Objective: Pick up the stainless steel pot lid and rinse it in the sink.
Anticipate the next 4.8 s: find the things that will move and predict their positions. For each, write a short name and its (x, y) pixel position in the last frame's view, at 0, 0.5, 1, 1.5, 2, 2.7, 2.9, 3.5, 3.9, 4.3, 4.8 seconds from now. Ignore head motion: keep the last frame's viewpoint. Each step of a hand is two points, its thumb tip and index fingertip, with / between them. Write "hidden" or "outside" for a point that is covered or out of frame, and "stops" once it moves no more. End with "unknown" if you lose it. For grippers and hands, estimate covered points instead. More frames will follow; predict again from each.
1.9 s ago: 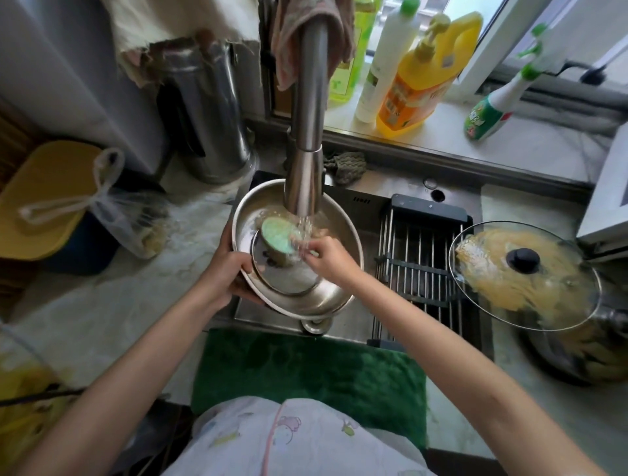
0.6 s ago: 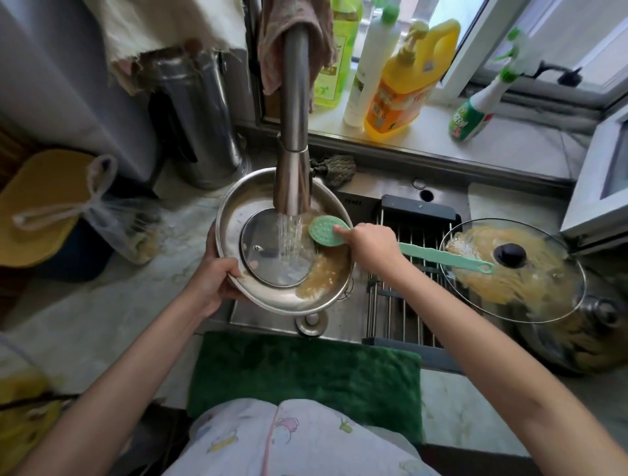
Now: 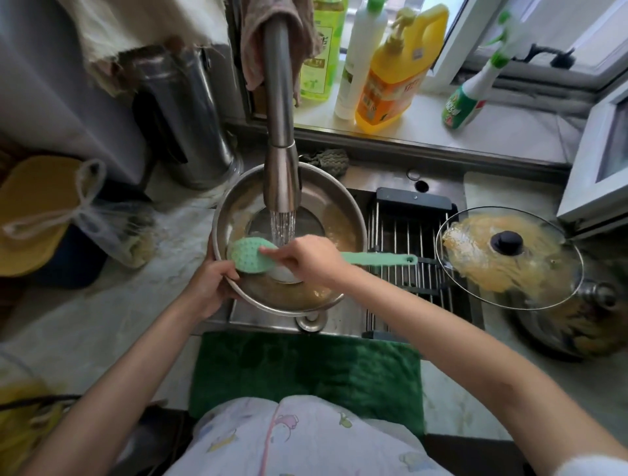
stainless steel pot lid with glass center: (289, 238) (290, 246) (302, 262) (300, 278) (304, 263) (284, 235) (285, 248) (281, 236) (275, 237) (270, 237) (286, 226)
green long-handled dish brush: (319, 258) (335, 252) (343, 212) (368, 198) (355, 176) (356, 286) (384, 237) (313, 306) (353, 245) (367, 283) (345, 289)
left hand: (239, 276)/(241, 240) (247, 285)/(264, 276) (244, 280)/(264, 274) (243, 278)/(262, 281) (254, 269)/(267, 271) (249, 262)/(233, 207) (250, 261)/(244, 202) (253, 252)/(240, 194) (241, 254)/(227, 195) (237, 261)/(223, 201) (242, 273)/(236, 237)
right hand: (275, 256)/(263, 250) (290, 264)/(276, 264) (300, 245)/(281, 247) (329, 228)/(316, 225) (315, 206)/(299, 205) (312, 286)/(303, 283) (342, 237)/(334, 229) (279, 285)/(267, 277) (344, 234)/(347, 217) (356, 255)/(354, 254) (343, 245)/(341, 249)

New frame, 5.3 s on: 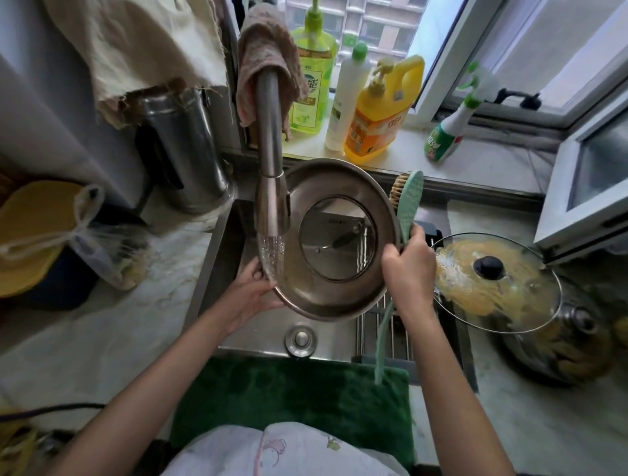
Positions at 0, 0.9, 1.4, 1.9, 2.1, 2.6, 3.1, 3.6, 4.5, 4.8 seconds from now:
stainless steel pot lid with glass center: (331, 238) (359, 218) (317, 247) (285, 291) (271, 289) (255, 279) (247, 275) (246, 265) (250, 263) (254, 262)
green long-handled dish brush: (398, 272) (432, 241) (380, 295) (317, 255) (347, 232) (346, 278) (333, 297) (303, 311) (344, 255) (281, 321)
left hand: (279, 285)/(280, 255) (288, 289)/(288, 268) (269, 290)/(280, 287) (237, 309)/(249, 306) (221, 309)/(235, 307) (214, 291)/(213, 249) (206, 286)/(204, 242) (215, 278)/(210, 228) (216, 281)/(208, 225) (226, 284)/(208, 231)
right hand: (392, 245)/(403, 221) (441, 247)/(448, 214) (371, 247)/(371, 254) (292, 269)/(262, 261) (301, 249)/(291, 243) (307, 272)/(290, 262) (305, 287)/(287, 275) (288, 310)/(277, 307) (306, 255)/(288, 244) (263, 315)/(247, 309)

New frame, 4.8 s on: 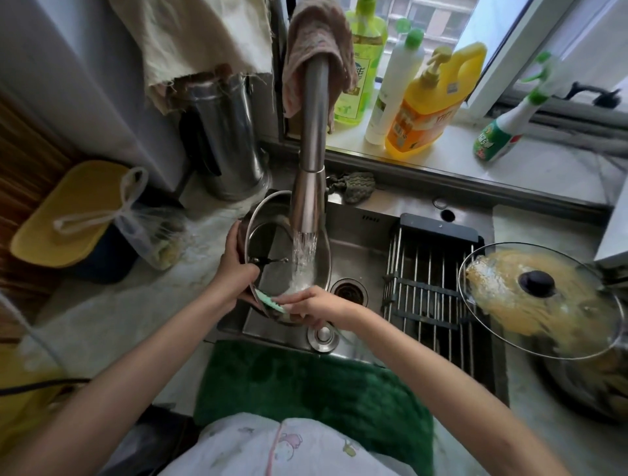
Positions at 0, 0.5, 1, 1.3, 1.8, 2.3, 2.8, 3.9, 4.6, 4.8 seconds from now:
stainless steel pot lid with glass center: (285, 255) (301, 261) (305, 258) (311, 261) (308, 275) (292, 251) (295, 262) (346, 241) (340, 283) (343, 298)
green long-handled dish brush: (306, 317) (347, 256) (310, 280) (326, 262) (358, 258) (333, 314) (400, 282) (415, 276) (421, 322) (421, 336)
left hand: (256, 275)/(242, 221) (267, 286)/(256, 231) (259, 284)/(260, 238) (263, 286)/(266, 237) (260, 294)/(273, 263) (259, 274)/(249, 217) (264, 277)/(250, 222) (323, 278)/(312, 241) (303, 243)/(337, 241) (304, 294)/(315, 275)
right hand: (289, 310)/(274, 301) (335, 246)/(328, 226) (300, 280)/(283, 266) (317, 263)/(300, 245) (326, 255)/(305, 237) (306, 304)/(295, 302) (354, 264)/(345, 243) (403, 236)/(403, 247) (407, 281)/(411, 275) (409, 290)/(411, 289)

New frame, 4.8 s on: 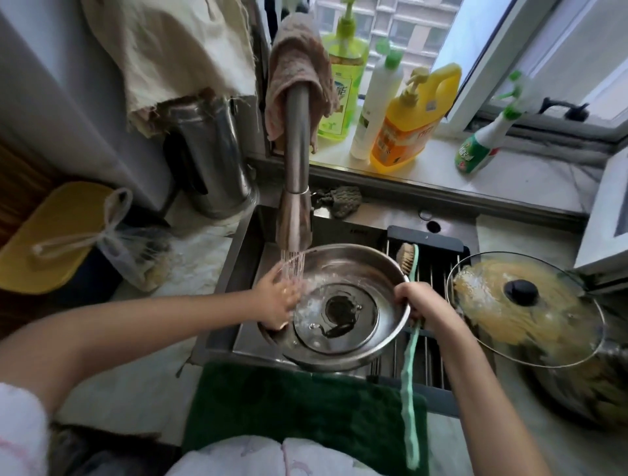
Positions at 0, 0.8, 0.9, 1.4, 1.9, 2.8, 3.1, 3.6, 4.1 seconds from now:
stainless steel pot lid with glass center: (334, 309) (311, 321) (304, 326) (306, 324) (330, 288) (311, 279) (298, 283) (299, 279) (327, 260)
green long-handled dish brush: (411, 345) (407, 362) (401, 360) (399, 354) (399, 335) (340, 286) (311, 292) (366, 292) (402, 323)
left hand: (294, 306)/(305, 287) (294, 296)/(311, 272) (309, 301)/(330, 279) (302, 294)/(322, 275) (296, 278)/(304, 266) (305, 245)/(305, 265) (268, 243)/(281, 274) (261, 234)/(269, 260) (261, 213)/(291, 234)
right hand: (397, 300)/(400, 299) (379, 313)/(389, 314) (371, 315)/(379, 321) (375, 315)/(381, 319) (396, 291)/(400, 295) (324, 278)/(319, 250) (292, 285)/(279, 257) (330, 234)/(340, 214) (389, 268)/(382, 274)

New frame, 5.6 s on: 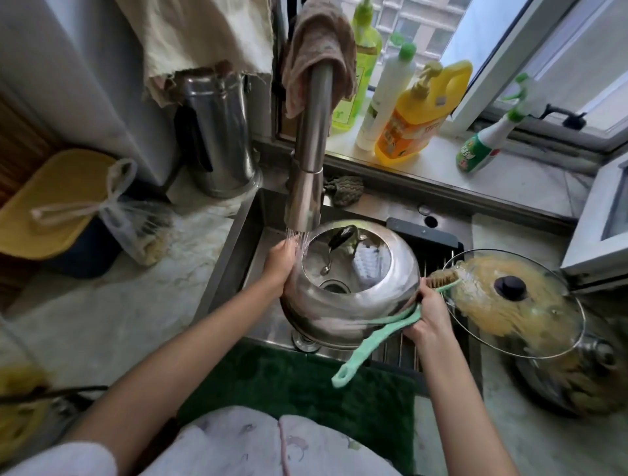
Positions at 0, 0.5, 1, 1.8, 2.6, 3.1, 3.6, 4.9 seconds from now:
stainless steel pot lid with glass center: (349, 280) (332, 295) (302, 280) (308, 286) (306, 279) (339, 272) (351, 262) (358, 277)
green long-handled dish brush: (394, 326) (395, 316) (315, 298) (328, 311) (322, 305) (376, 296) (385, 266) (410, 292)
left hand: (295, 240)/(299, 239) (331, 229)/(339, 227) (299, 240)/(285, 220) (282, 233)/(283, 229) (307, 251)/(306, 239) (281, 255)/(284, 254) (325, 248)/(305, 237) (309, 238)/(312, 236)
right hand: (415, 277)/(399, 277) (379, 249)/(370, 257) (310, 253)/(307, 273) (324, 254)/(323, 278) (319, 252)/(313, 268) (390, 249)/(380, 251) (397, 290)/(390, 279) (416, 296)/(405, 283)

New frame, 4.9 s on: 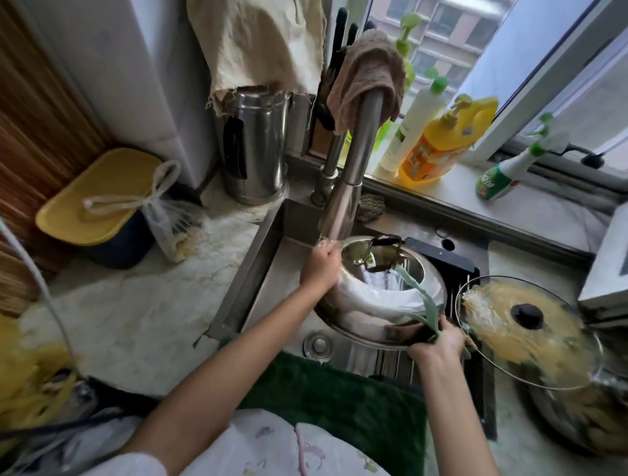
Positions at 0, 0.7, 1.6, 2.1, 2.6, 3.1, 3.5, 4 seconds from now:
stainless steel pot lid with glass center: (379, 290) (357, 286) (336, 288) (313, 288) (281, 259) (284, 266) (303, 268) (302, 263)
green long-handled dish brush: (430, 309) (400, 319) (351, 309) (340, 322) (358, 333) (297, 294) (337, 292) (366, 305)
left hand: (334, 248)/(336, 247) (313, 248)/(315, 247) (338, 265)/(338, 243) (303, 264)/(306, 273) (235, 283)/(237, 281) (239, 291)/(233, 289) (255, 291)/(253, 281) (256, 282)/(253, 280)
right hand: (436, 313)/(425, 300) (415, 270)/(401, 268) (352, 261)/(350, 277) (324, 287)/(336, 305) (339, 285)/(318, 283) (311, 229)/(311, 239) (323, 246)/(331, 238) (312, 318)/(299, 311)

